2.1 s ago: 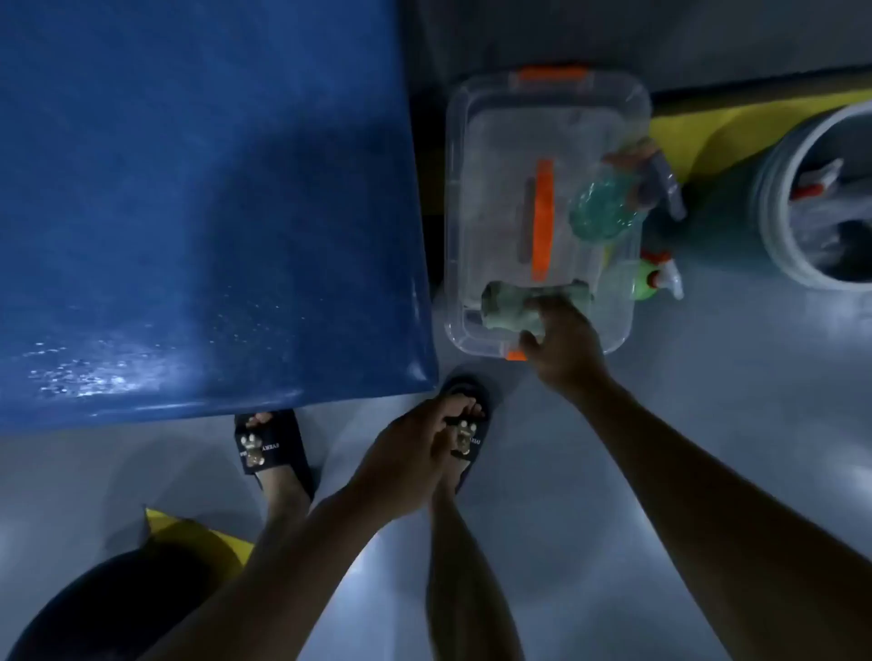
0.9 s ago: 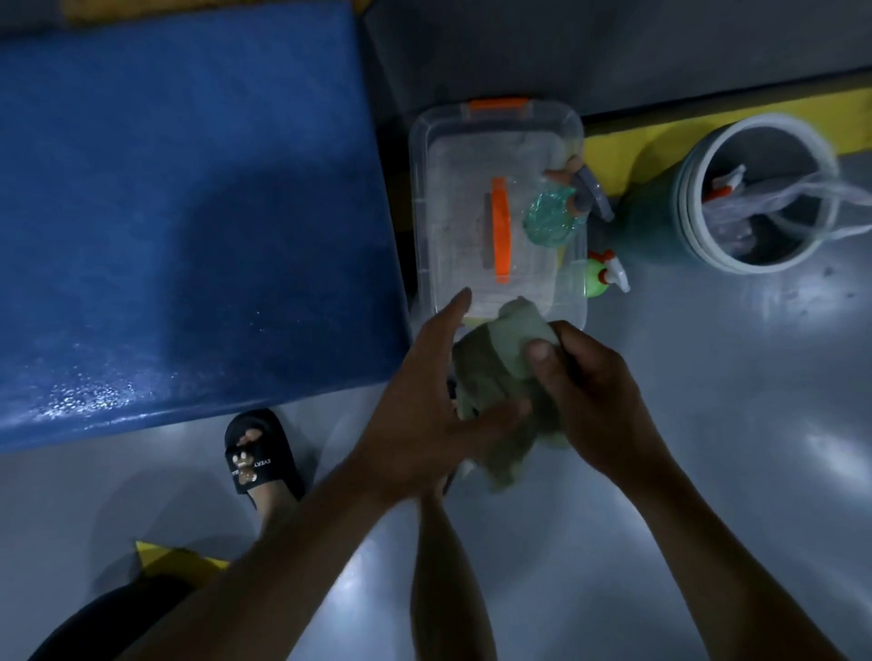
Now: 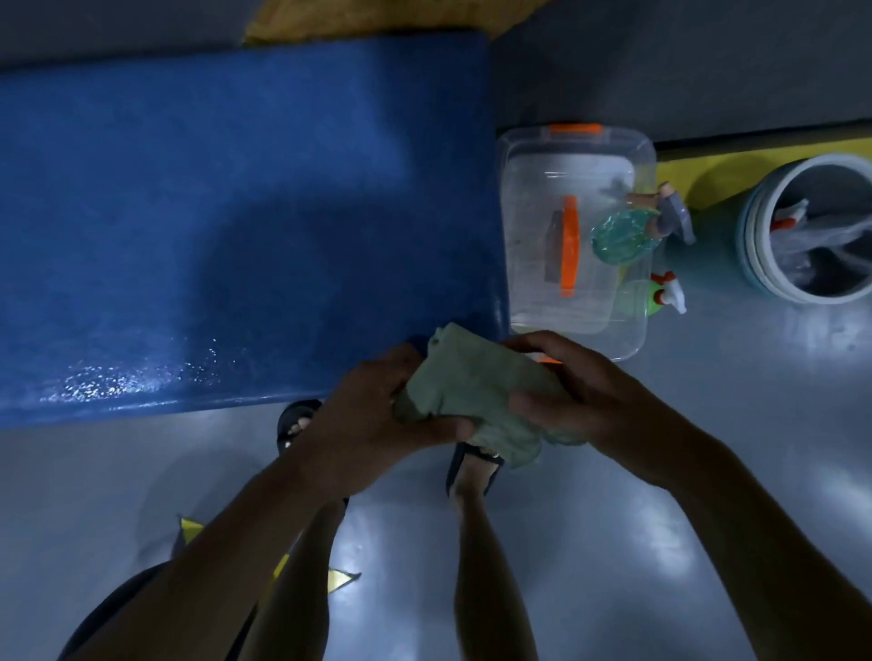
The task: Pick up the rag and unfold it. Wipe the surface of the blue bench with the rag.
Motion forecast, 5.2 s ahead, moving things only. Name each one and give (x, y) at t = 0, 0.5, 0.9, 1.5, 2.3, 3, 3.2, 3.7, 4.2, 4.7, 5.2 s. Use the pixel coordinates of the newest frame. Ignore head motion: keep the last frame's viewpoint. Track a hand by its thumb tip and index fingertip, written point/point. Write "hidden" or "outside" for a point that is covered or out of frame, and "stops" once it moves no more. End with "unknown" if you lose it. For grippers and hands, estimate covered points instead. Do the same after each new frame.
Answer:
light green rag: (480, 391) (460, 434) (490, 419) (534, 426) (514, 324) (498, 324) (368, 321) (515, 338) (452, 332) (455, 284) (461, 289)
left hand: (475, 427)/(458, 379) (442, 450)/(442, 401) (451, 435)/(446, 403) (508, 468)/(516, 419) (333, 391)/(336, 359) (239, 358)/(250, 337) (234, 359)/(245, 335) (238, 362)/(247, 332) (243, 365)/(252, 337) (226, 373)/(237, 344) (170, 357)/(181, 331)
right hand: (510, 398)/(495, 359) (491, 443)/(467, 388) (533, 421)/(510, 398) (555, 397)/(531, 365) (516, 319)/(537, 294) (501, 353)/(522, 303) (373, 358)/(382, 302) (506, 371)/(528, 327) (466, 362)/(467, 305) (440, 322)/(461, 280) (484, 324)/(486, 265)

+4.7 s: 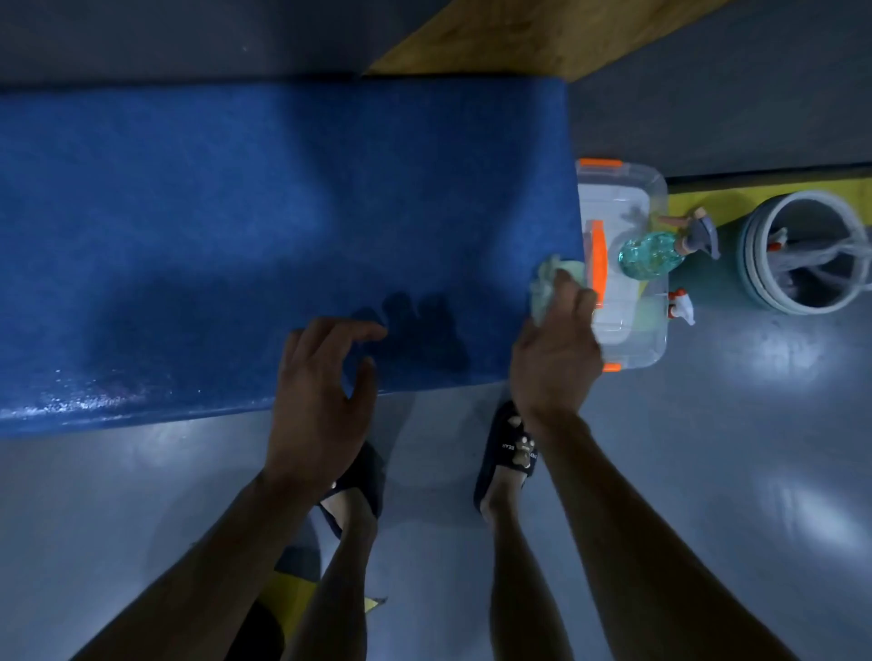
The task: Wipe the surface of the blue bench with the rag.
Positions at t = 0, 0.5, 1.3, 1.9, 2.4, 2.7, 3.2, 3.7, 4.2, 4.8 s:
light green rag: (552, 284) (556, 288) (426, 276) (422, 232) (524, 201) (438, 220) (385, 220) (406, 174) (470, 114) (552, 98)
left hand: (364, 360)/(378, 332) (320, 343)/(334, 318) (310, 332)/(326, 289) (362, 316)/(343, 253) (370, 325)/(343, 247) (368, 330)/(340, 253) (369, 332)/(342, 252) (370, 330)/(345, 251) (372, 323)/(347, 253) (371, 322)/(345, 251)
right hand: (537, 317)/(556, 280) (579, 318)/(582, 266) (428, 316)/(431, 266) (424, 272)/(426, 221) (520, 236)/(530, 189) (461, 256)/(438, 199) (412, 260)/(381, 217) (419, 220)/(408, 165) (478, 151)/(476, 98) (570, 80)/(590, 73)

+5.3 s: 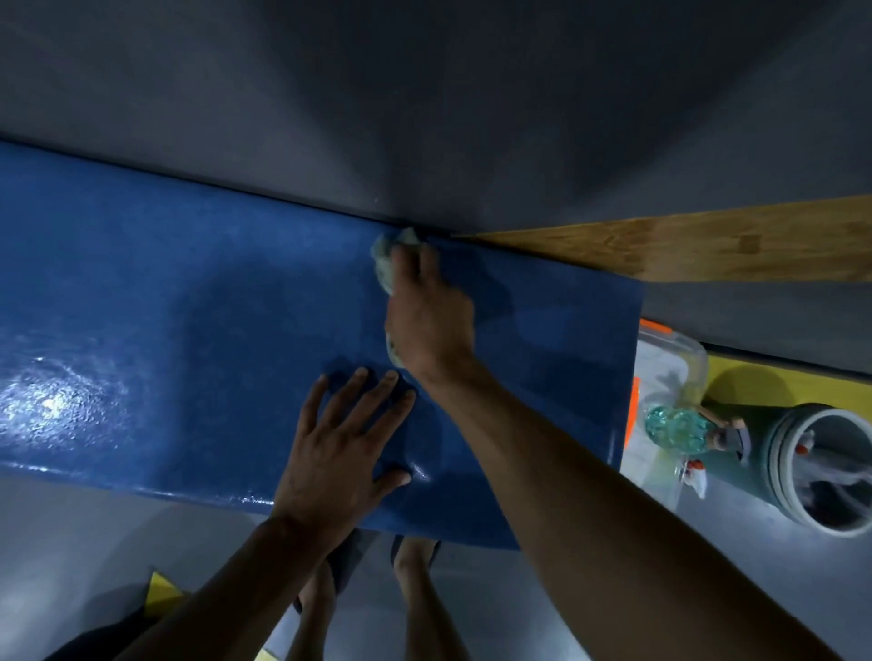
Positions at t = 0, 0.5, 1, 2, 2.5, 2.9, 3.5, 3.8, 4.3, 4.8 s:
light green rag: (392, 262) (609, 324) (587, 287) (360, 238) (336, 234) (526, 285) (536, 345) (302, 320) (428, 352) (495, 404)
left hand: (406, 480)/(402, 393) (405, 480)/(403, 392) (408, 482)/(402, 391) (268, 405)/(274, 336) stops
right hand: (406, 298)/(401, 257) (624, 359)/(627, 307) (583, 318)/(597, 275) (382, 283)/(370, 232) (342, 276)/(349, 234) (528, 309)/(548, 287) (535, 369)/(557, 337) (298, 363)/(307, 315) (405, 390)/(444, 341) (495, 444)/(523, 384)

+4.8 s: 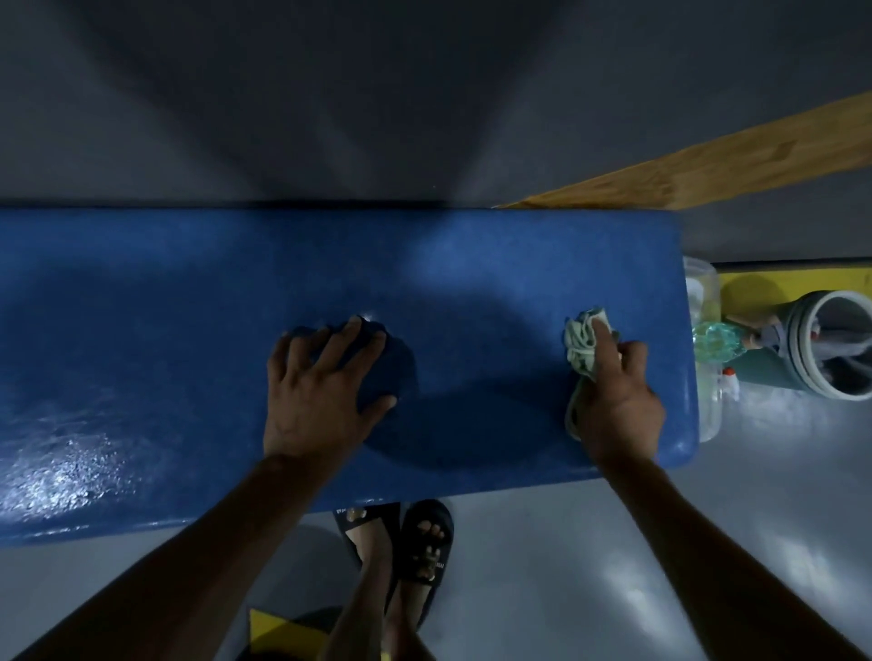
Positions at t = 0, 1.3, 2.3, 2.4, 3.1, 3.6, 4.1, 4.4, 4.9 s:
light green rag: (585, 348) (646, 419) (680, 438) (623, 434) (488, 416) (501, 421) (362, 455) (409, 427) (421, 459)
left hand: (389, 397)/(373, 335) (390, 468)/(387, 412) (399, 490)/(403, 439) (395, 493)/(400, 443) (274, 534)/(277, 463) (236, 528)/(240, 455) (210, 515)/(204, 438) (213, 514)/(197, 427) (202, 515)/(197, 423)
right hand: (595, 382)/(607, 323) (655, 457)/(668, 395) (670, 462)/(696, 446) (613, 470)/(632, 434) (485, 465)/(498, 415) (510, 455)/(523, 414) (376, 475)/(373, 432) (400, 476)/(416, 435) (412, 484)/(440, 441)

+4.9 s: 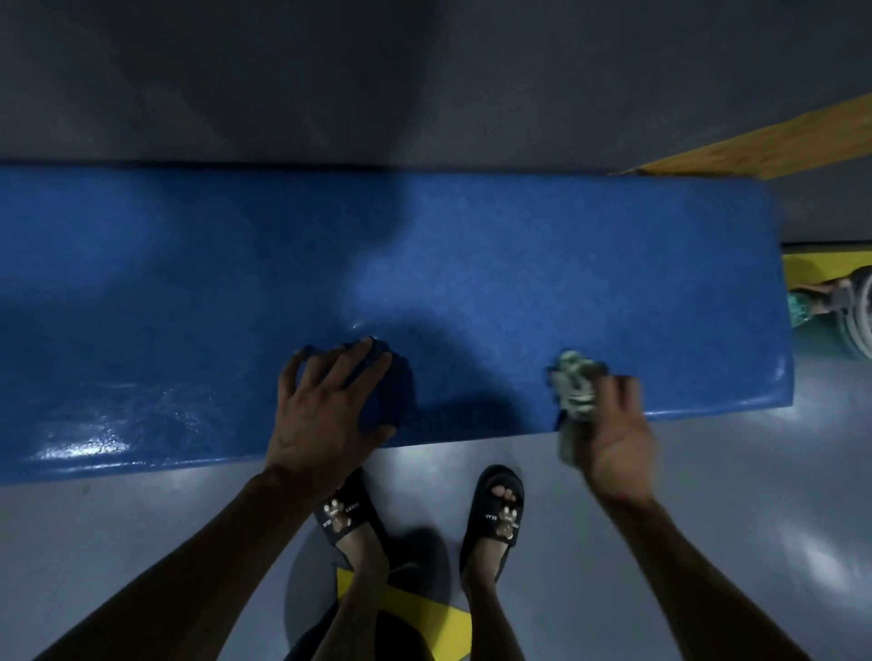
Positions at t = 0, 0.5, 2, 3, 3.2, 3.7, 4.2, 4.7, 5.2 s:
light green rag: (574, 388) (408, 462) (517, 292) (446, 213) (457, 228) (403, 181) (505, 178) (556, 186) (367, 182)
left hand: (390, 435)/(382, 356) (392, 430)/(382, 356) (372, 394)/(374, 323) (364, 389)/(366, 306) (363, 387)/(363, 309) (363, 389)/(363, 313) (365, 389)/(364, 315) (367, 395)/(364, 314) (354, 373)/(353, 303)
right hand: (571, 407)/(587, 374) (422, 479)/(406, 438) (539, 313)/(527, 273) (460, 263)/(451, 206) (492, 249)/(459, 219) (426, 217)/(408, 176) (500, 216)/(507, 177) (566, 213)/(562, 166) (393, 221)/(373, 168)

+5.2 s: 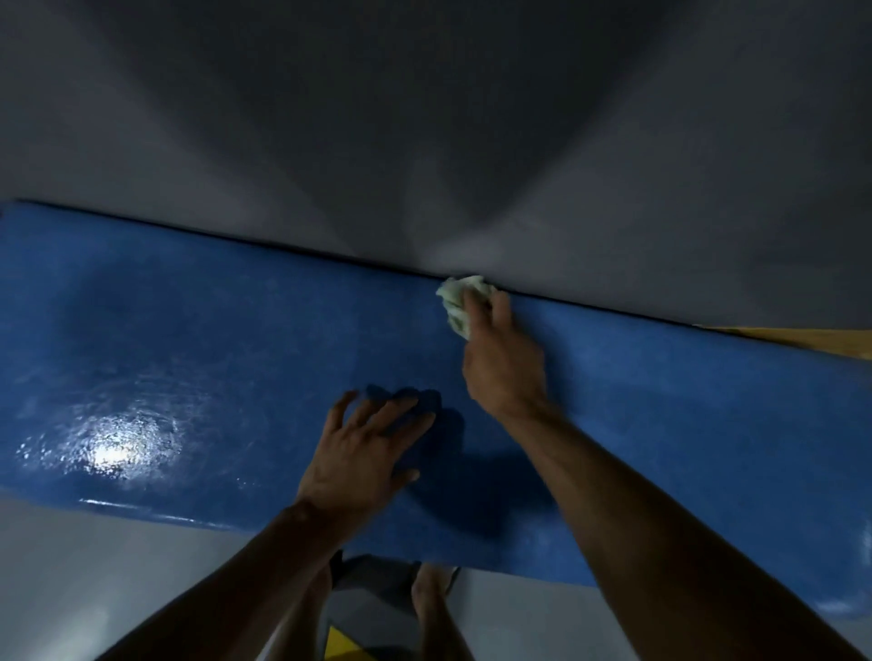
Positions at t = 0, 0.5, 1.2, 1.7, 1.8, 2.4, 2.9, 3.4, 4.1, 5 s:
light green rag: (462, 303) (497, 297) (412, 287) (499, 305) (455, 290) (509, 338) (500, 365) (375, 386) (426, 454) (531, 504)
left hand: (408, 482)/(423, 413) (320, 428)/(327, 361) (316, 426)/(323, 361) (314, 425)/(321, 358) (313, 425)/(321, 359) (313, 422)/(323, 359) (317, 422)/(324, 359) (317, 418)/(325, 362) (314, 421)/(322, 366) (273, 517)/(294, 455)
right hand: (478, 344)/(470, 291) (485, 334)/(503, 294) (400, 322)/(420, 281) (497, 337)/(513, 303) (434, 328)/(462, 291) (492, 376)/(518, 330) (502, 411)/(509, 351) (387, 417)/(384, 361) (431, 485)/(436, 445) (515, 545)/(549, 494)

